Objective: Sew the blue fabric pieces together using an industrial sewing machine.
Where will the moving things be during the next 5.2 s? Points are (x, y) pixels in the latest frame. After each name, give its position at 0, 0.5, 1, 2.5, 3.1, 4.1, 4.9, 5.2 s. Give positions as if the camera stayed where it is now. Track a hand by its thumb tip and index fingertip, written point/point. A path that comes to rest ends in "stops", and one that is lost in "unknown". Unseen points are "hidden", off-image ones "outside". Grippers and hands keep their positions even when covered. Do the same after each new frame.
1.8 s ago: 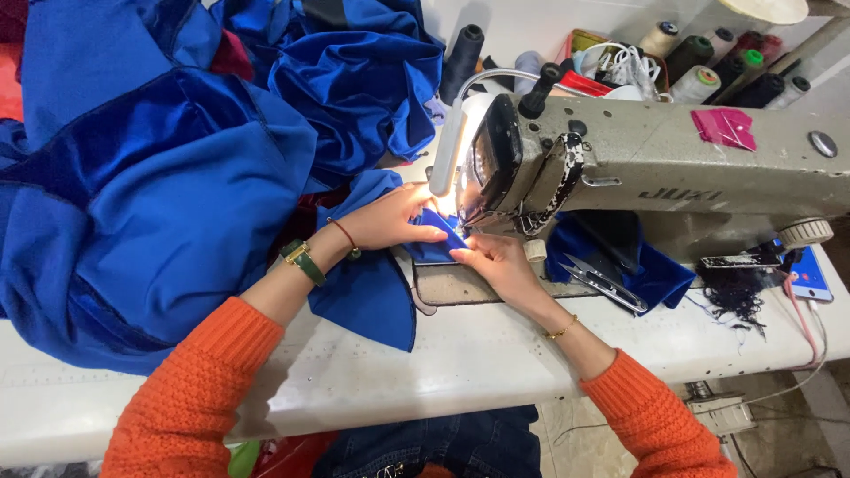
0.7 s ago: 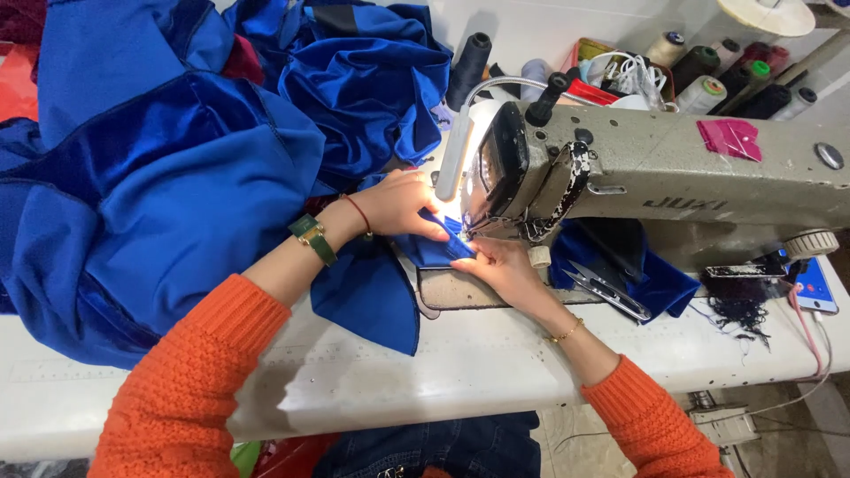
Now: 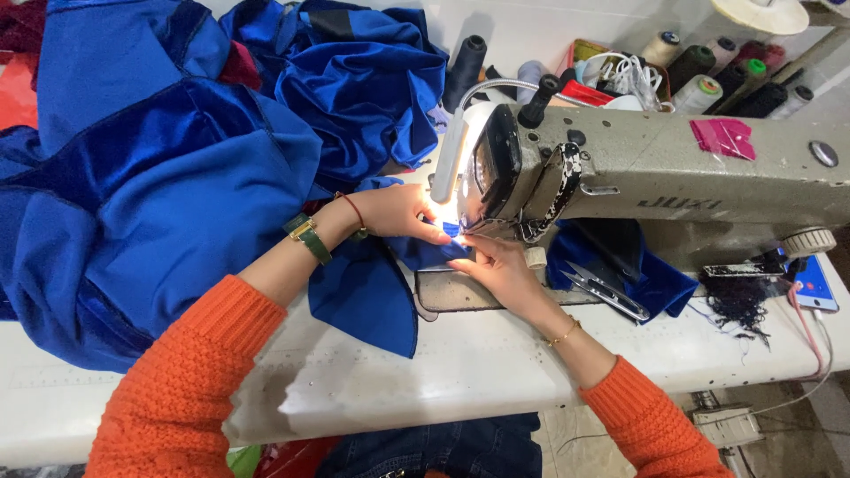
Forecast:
blue fabric sleeve with velvet cuff: (375, 268) (375, 268) (375, 271) (369, 269) (364, 276) (359, 277) (367, 263) (366, 261)
left hand: (443, 239)/(423, 242) (449, 224)/(416, 234) (444, 247)/(430, 240) (466, 355)/(469, 306) (461, 353)/(468, 309) (458, 335)/(464, 296) (461, 289)/(463, 278) (470, 257)/(454, 246)
right hand: (453, 266)/(458, 246) (455, 256)/(457, 252) (463, 256)/(466, 269) (485, 310)/(475, 297) (487, 311)/(468, 279) (479, 326)/(468, 297) (475, 298)/(464, 269) (465, 272)/(465, 260)

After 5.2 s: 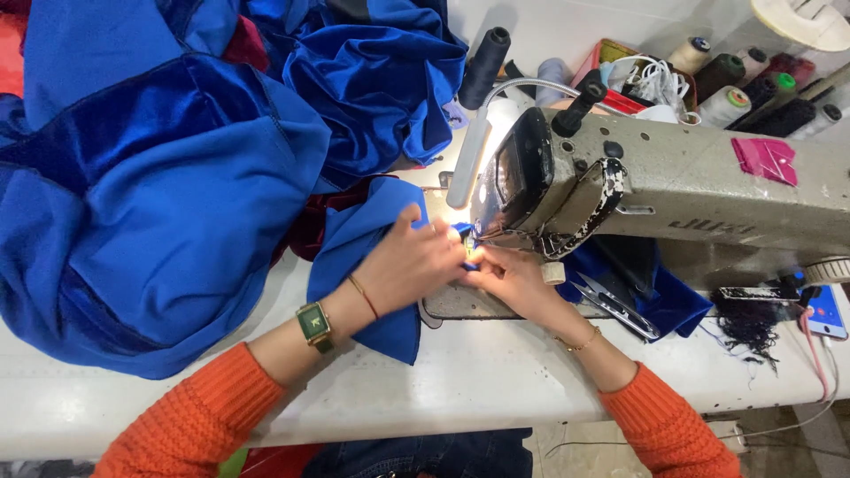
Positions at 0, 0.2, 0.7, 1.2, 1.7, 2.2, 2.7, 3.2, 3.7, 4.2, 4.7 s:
blue fabric sleeve with velvet cuff: (361, 263) (379, 283) (382, 278) (385, 272) stops
left hand: (471, 267)/(456, 253) (455, 243)/(437, 229) (464, 229)/(456, 240) (459, 239)/(445, 236) (464, 227)/(450, 243) (453, 248)/(438, 251) (457, 231)/(443, 253) (463, 257)/(447, 249) (451, 236)/(447, 244) (450, 238)/(424, 247) (451, 252)/(434, 250)
right hand: (465, 280)/(466, 267) (463, 272)/(478, 270) (470, 261)/(481, 282) (467, 265)/(474, 276) (453, 282)/(476, 274) (459, 279)/(472, 264) (460, 264)/(462, 240) (463, 261)/(462, 254) (466, 267)/(467, 264) (462, 276)/(474, 272) (467, 279)/(478, 285)

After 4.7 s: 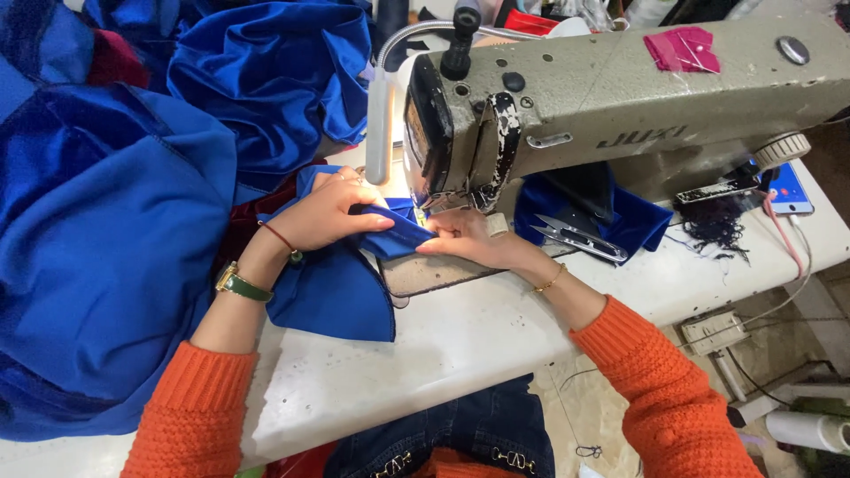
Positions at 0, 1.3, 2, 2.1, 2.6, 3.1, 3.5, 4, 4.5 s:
left hand: (393, 223)/(379, 225) (373, 220)/(373, 216) (393, 208)/(387, 204) (393, 211)/(388, 203) (394, 206)/(397, 177) (390, 199)/(391, 178) (398, 202)/(387, 207) (398, 202)/(396, 194) (399, 207)/(393, 200)
right hand: (421, 245)/(434, 248) (421, 232)/(418, 218) (418, 226)/(415, 218) (421, 229)/(416, 229) (418, 236)/(422, 224) (414, 231)/(422, 225) (420, 229)/(424, 226) (412, 240)/(424, 233) (417, 242)/(434, 243)

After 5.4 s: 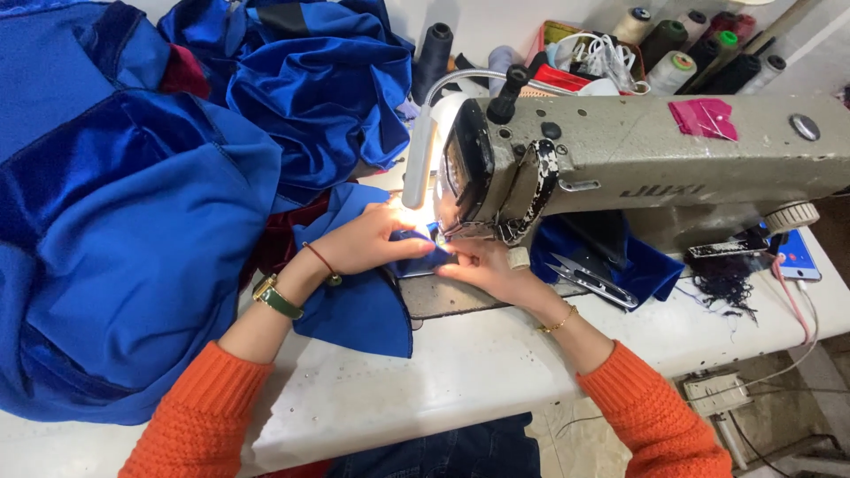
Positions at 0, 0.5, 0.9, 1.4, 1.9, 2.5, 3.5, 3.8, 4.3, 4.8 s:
blue fabric sleeve with velvet cuff: (364, 281) (364, 279) (366, 280) (365, 279) (364, 279) (364, 279) (363, 279) (364, 279) (361, 287) (339, 282)
left hand: (424, 247)/(417, 253) (428, 251)/(420, 240) (427, 243)/(411, 236) (430, 241)/(429, 223) (436, 242)/(433, 220) (429, 252)/(419, 239) (429, 249)/(420, 244) (433, 239)/(423, 236) (428, 241)/(427, 239) (438, 313)/(431, 303)
right hand: (443, 270)/(445, 253) (444, 265)/(447, 251) (434, 257)/(442, 260) (443, 259)/(448, 262) (438, 262)/(455, 267) (442, 266)/(443, 263) (439, 257)/(443, 254) (445, 258)/(455, 261) (457, 252)/(448, 253) (455, 307)/(444, 304)

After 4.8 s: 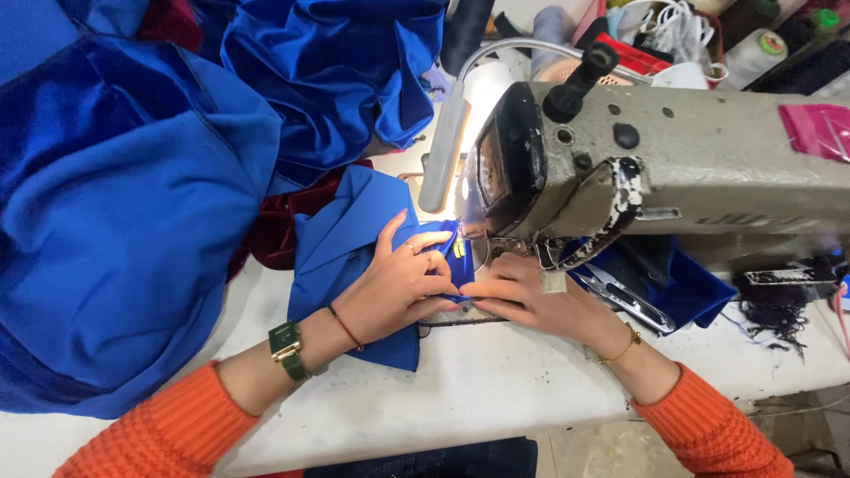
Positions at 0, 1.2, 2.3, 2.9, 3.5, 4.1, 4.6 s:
blue fabric sleeve with velvet cuff: (352, 263) (356, 260) (308, 226) (323, 255) (291, 266) stops
left hand: (456, 306)/(450, 294) (439, 220)/(423, 210) (249, 202)/(247, 222) (335, 320)/(329, 240) (410, 247)/(402, 250) (404, 240)/(397, 243) (424, 254)/(441, 208)
right hand: (476, 302)/(464, 297) (441, 246)/(453, 242) (450, 223)/(457, 230) (455, 213)/(450, 223) (437, 238)/(447, 230) (463, 223)/(460, 235) (477, 223)/(460, 228)

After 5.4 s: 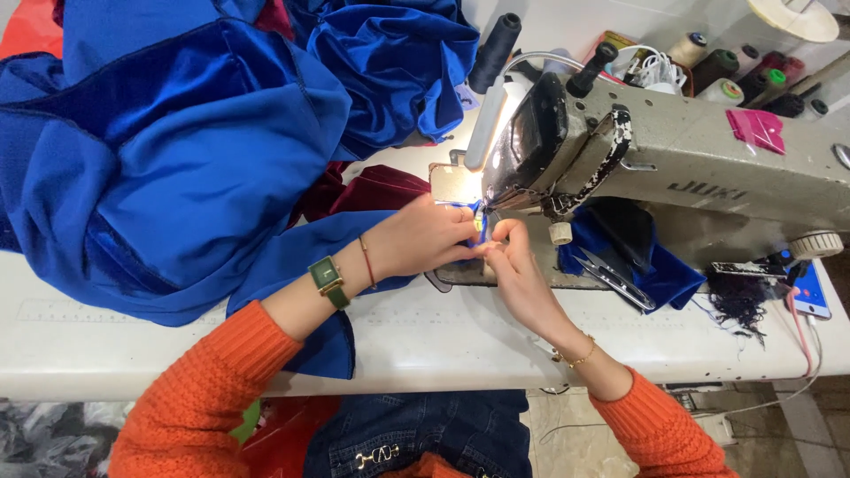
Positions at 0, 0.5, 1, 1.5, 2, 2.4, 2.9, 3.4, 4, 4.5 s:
blue fabric sleeve with velvet cuff: (325, 252) (361, 273) (357, 275) (360, 281) (355, 284) (358, 284) (359, 283) (350, 272) (351, 291) (356, 295)
left hand: (479, 254)/(471, 243) (459, 240)/(452, 235) (459, 232)/(453, 227) (450, 230)/(439, 224) (447, 225)/(441, 224) (473, 233)/(460, 216) (475, 229)/(472, 214) (475, 305)/(472, 280) (483, 350)/(485, 300) (485, 354)/(486, 303)
right hand: (493, 256)/(497, 243) (498, 246)/(496, 229) (481, 243)/(480, 233) (478, 232)/(478, 230) (475, 237)/(469, 228) (490, 239)/(482, 235) (485, 246)/(484, 237) (497, 285)/(486, 276) (510, 310)/(496, 282) (509, 305)/(492, 279)

